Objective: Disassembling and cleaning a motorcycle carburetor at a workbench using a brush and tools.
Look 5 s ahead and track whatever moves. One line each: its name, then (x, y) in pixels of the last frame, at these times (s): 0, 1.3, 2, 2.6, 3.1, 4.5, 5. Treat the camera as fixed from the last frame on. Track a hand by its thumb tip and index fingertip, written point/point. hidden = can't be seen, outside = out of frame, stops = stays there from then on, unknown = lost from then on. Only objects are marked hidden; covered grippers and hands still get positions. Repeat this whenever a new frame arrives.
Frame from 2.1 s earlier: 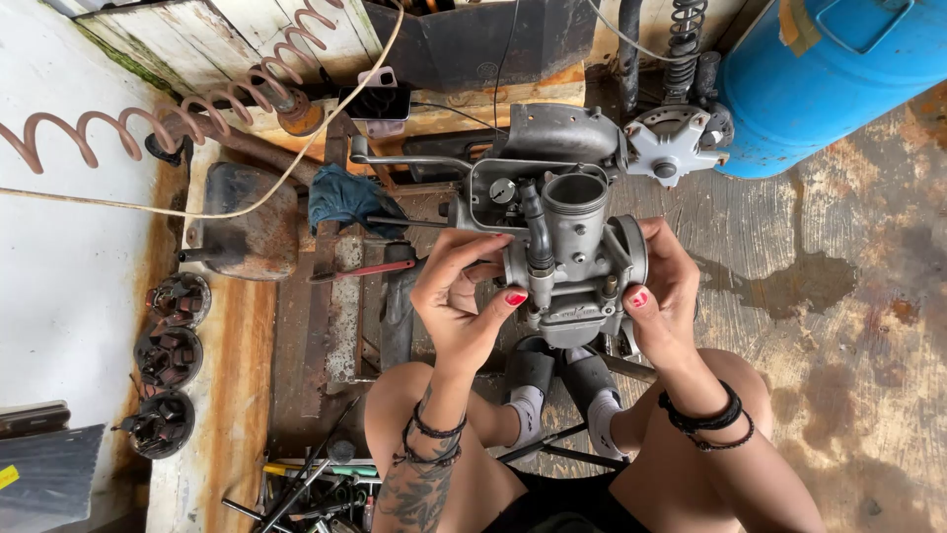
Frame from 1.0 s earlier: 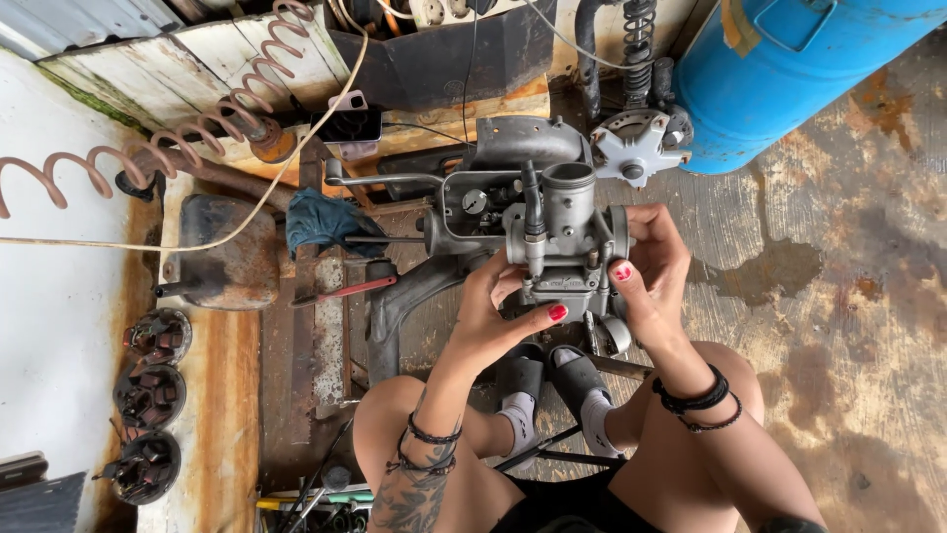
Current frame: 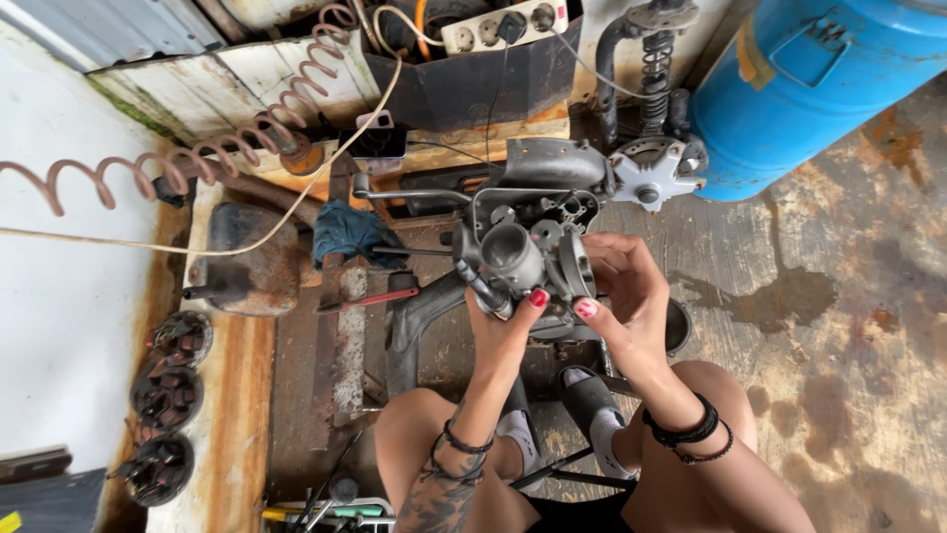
grey metal carburetor: (534, 278) (484, 308) (519, 338) (529, 314) (548, 305) (638, 284) (619, 284)
left hand: (568, 277)/(508, 252) (519, 289)/(530, 246) (513, 322)/(542, 259) (558, 323)/(526, 262) (542, 323)/(532, 256) (600, 349)/(567, 316) (601, 344)/(573, 330)
right hand: (578, 305)/(588, 236) (576, 302)/(558, 287) (575, 295)/(564, 297) (584, 322)/(573, 251) (614, 294)/(601, 249) (698, 246)/(670, 229) (654, 246)/(607, 238)

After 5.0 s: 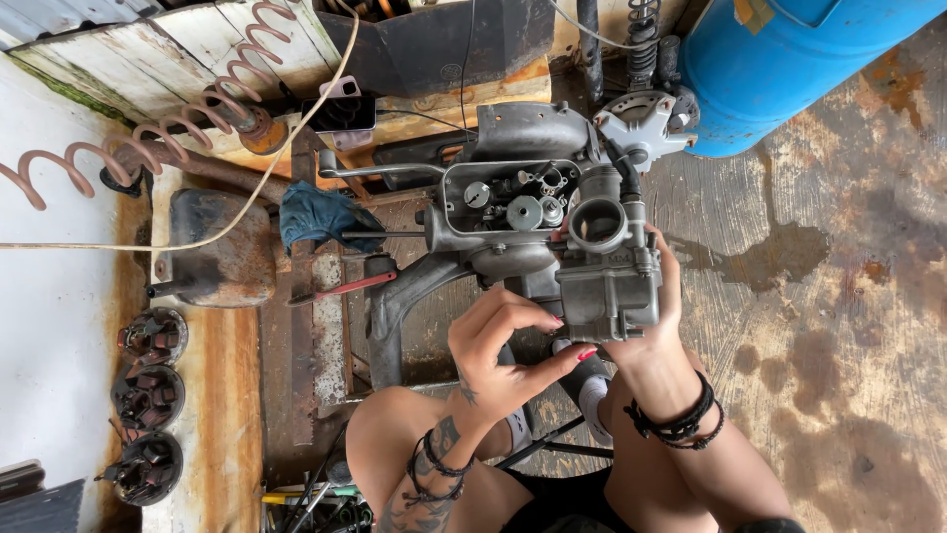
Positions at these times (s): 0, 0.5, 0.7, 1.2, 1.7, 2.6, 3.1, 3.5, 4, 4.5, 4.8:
grey metal carburetor: (608, 264) (618, 278) (619, 280) (617, 285) (625, 288) (506, 300) (473, 306) (446, 287) (492, 271) (508, 277) (490, 288)
wooden-handled brush: hidden hidden hidden hidden hidden (632, 357) (632, 357) (632, 357) (632, 357) (666, 318) (799, 254)
left hand: (588, 340)/(557, 326) (597, 359)/(566, 345) (605, 374)/(580, 367) (588, 351)/(596, 369) (564, 337)/(595, 365) (441, 265)/(508, 238) (391, 313)/(488, 240) (372, 293)/(476, 231) (442, 252)/(530, 212) (443, 279)/(505, 224) (434, 300)/(475, 236)
right hand: (646, 220)/(594, 214) (614, 229)/(565, 229) (619, 227)/(567, 228) (635, 223)/(575, 224) (645, 218)/(575, 219) (667, 197)/(650, 175) (739, 195)/(724, 187) (672, 339)/(671, 343) (599, 408)/(614, 423) (658, 319)/(654, 331) (777, 279)/(796, 243)

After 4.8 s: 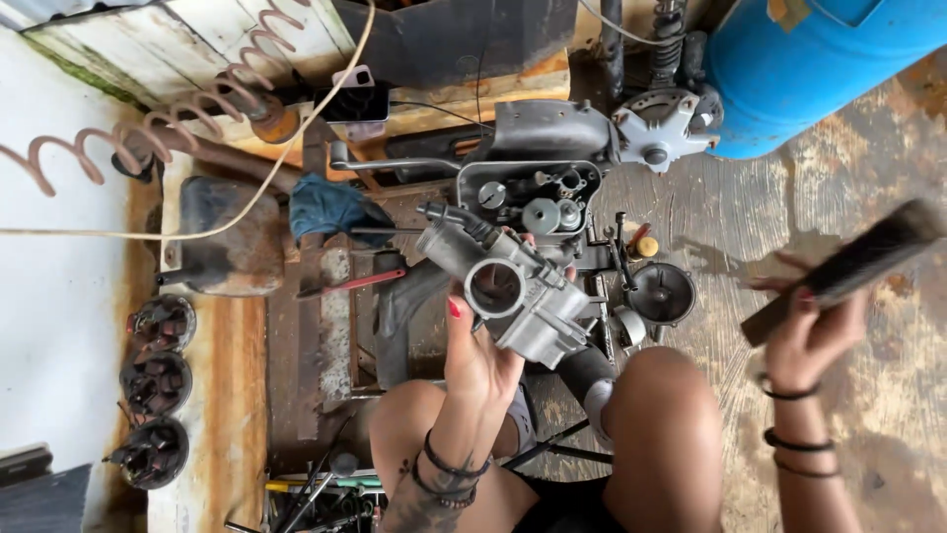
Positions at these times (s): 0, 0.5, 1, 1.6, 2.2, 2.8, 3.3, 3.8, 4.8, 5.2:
grey metal carburetor: (511, 293) (419, 298) (412, 322) (428, 329) (441, 325) (434, 319) (438, 319) (425, 313) (435, 303) (436, 310)
wooden-handled brush: (843, 272) (602, 344) (561, 356) (563, 369) (573, 387) (574, 368) (563, 376) (569, 364) (595, 342) (582, 356)
left hand: (453, 304)/(496, 238) (395, 332)/(376, 251) (425, 384)/(366, 284) (448, 377)/(380, 290) (443, 373)/(400, 273) (443, 360)/(390, 270) (446, 364)/(394, 269) (408, 353)/(380, 268) (417, 332)/(382, 276) (431, 338)/(386, 275)
right hand: (809, 293)/(830, 256) (635, 353)/(628, 326) (583, 375)/(595, 346) (580, 382)/(599, 355) (592, 394)/(611, 365) (592, 379)/(615, 353) (579, 388)/(606, 358) (583, 376)/(602, 348) (597, 349)/(644, 337) (582, 362)/(630, 349)

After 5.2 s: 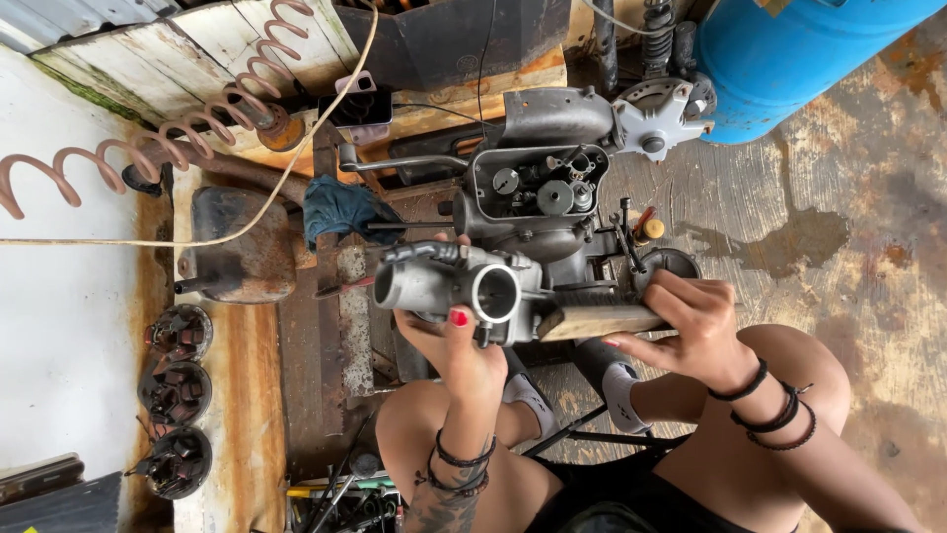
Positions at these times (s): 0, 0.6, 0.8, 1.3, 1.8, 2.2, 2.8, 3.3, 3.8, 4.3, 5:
grey metal carburetor: (466, 290) (467, 281) (467, 277) (485, 268) (462, 268) (462, 270) (460, 275) (469, 279) (454, 283) (445, 288) (423, 281)
wooden-handled brush: (617, 320) (611, 312) (610, 313) (619, 311) (613, 306) (605, 322) (605, 324) (605, 326) (604, 317) (646, 319) (625, 316)
left hand: (466, 316)/(414, 261) (493, 294)/(411, 262) (475, 275)/(402, 260) (491, 271)/(426, 256) (459, 260)/(391, 252) (434, 274)/(400, 267) (439, 280)/(392, 252) (490, 291)/(414, 262) (461, 314)/(395, 259) (427, 327)/(386, 260) (390, 313)/(366, 263)
right hand: (607, 336)/(652, 322) (603, 332)/(646, 321) (602, 335)/(641, 321) (612, 332)/(648, 317) (611, 328)/(646, 314) (604, 346)/(633, 326) (611, 347)/(613, 325) (613, 348)/(617, 329) (618, 336)/(623, 324) (656, 349)/(633, 308) (626, 340)/(636, 320)

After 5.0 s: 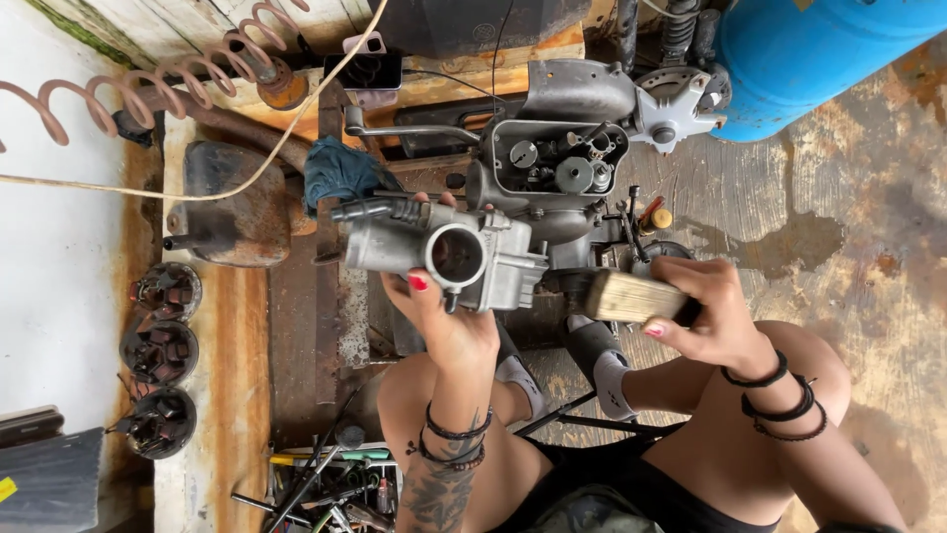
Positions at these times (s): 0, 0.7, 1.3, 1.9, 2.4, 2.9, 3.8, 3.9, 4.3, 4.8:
grey metal carburetor: (444, 250) (466, 247) (473, 245) (480, 239) (470, 236) (470, 236) (438, 245) (448, 250) (486, 245) (529, 219)
wooden-handled brush: (642, 301) (610, 306) (618, 308) (619, 314) (631, 266) (638, 258) (611, 268) (631, 255) (608, 310) (631, 297)
left hand: (410, 281)/(384, 228) (467, 258)/(397, 245) (476, 247)/(403, 233) (463, 242)/(411, 234) (448, 239)/(400, 235) (447, 235)/(400, 237) (373, 238)/(413, 193) (371, 230)/(434, 185) (415, 220)/(488, 191) (486, 232)/(502, 198)
right hand: (643, 325)/(652, 306) (618, 324)/(646, 310) (623, 329)/(649, 312) (617, 335)/(645, 313) (625, 289)/(659, 283) (633, 285)/(671, 272) (612, 299)/(633, 299) (635, 292)/(651, 295) (612, 337)/(628, 311) (628, 321)/(656, 294)

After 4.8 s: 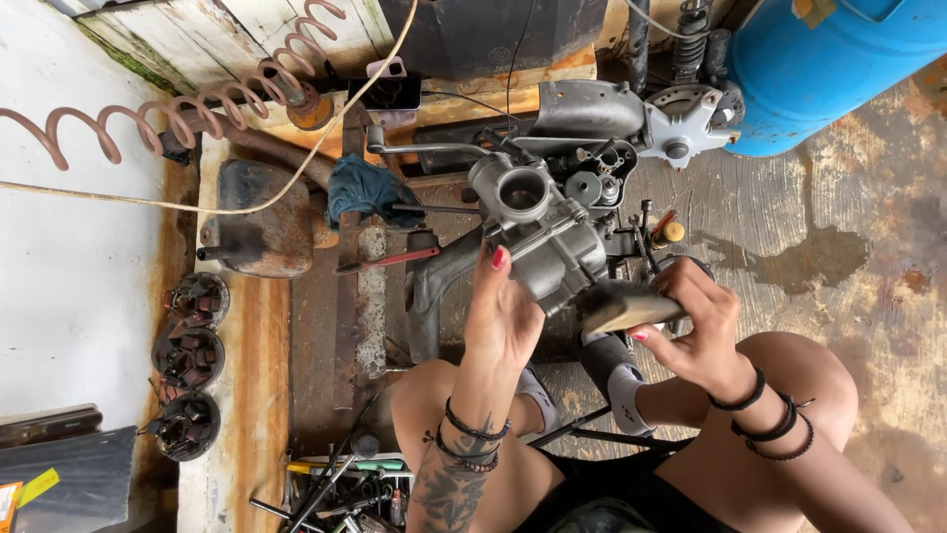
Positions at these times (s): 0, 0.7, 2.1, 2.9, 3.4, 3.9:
grey metal carburetor: (537, 231) (544, 229) (528, 235) (533, 248) (541, 246) (550, 251)
wooden-handled brush: (636, 308) (661, 305) (685, 290) (664, 302) (676, 311) (658, 314)
left hand: (496, 243)/(512, 211) (529, 255)/(511, 222) (527, 259)/(471, 227) (515, 291)/(479, 225) (505, 270)/(503, 229) (519, 262)/(491, 229)
right hand: (633, 331)/(662, 305) (646, 297)/(686, 297) (676, 303)/(717, 292) (646, 320)/(692, 308) (667, 328)/(699, 301) (650, 331)/(678, 312)

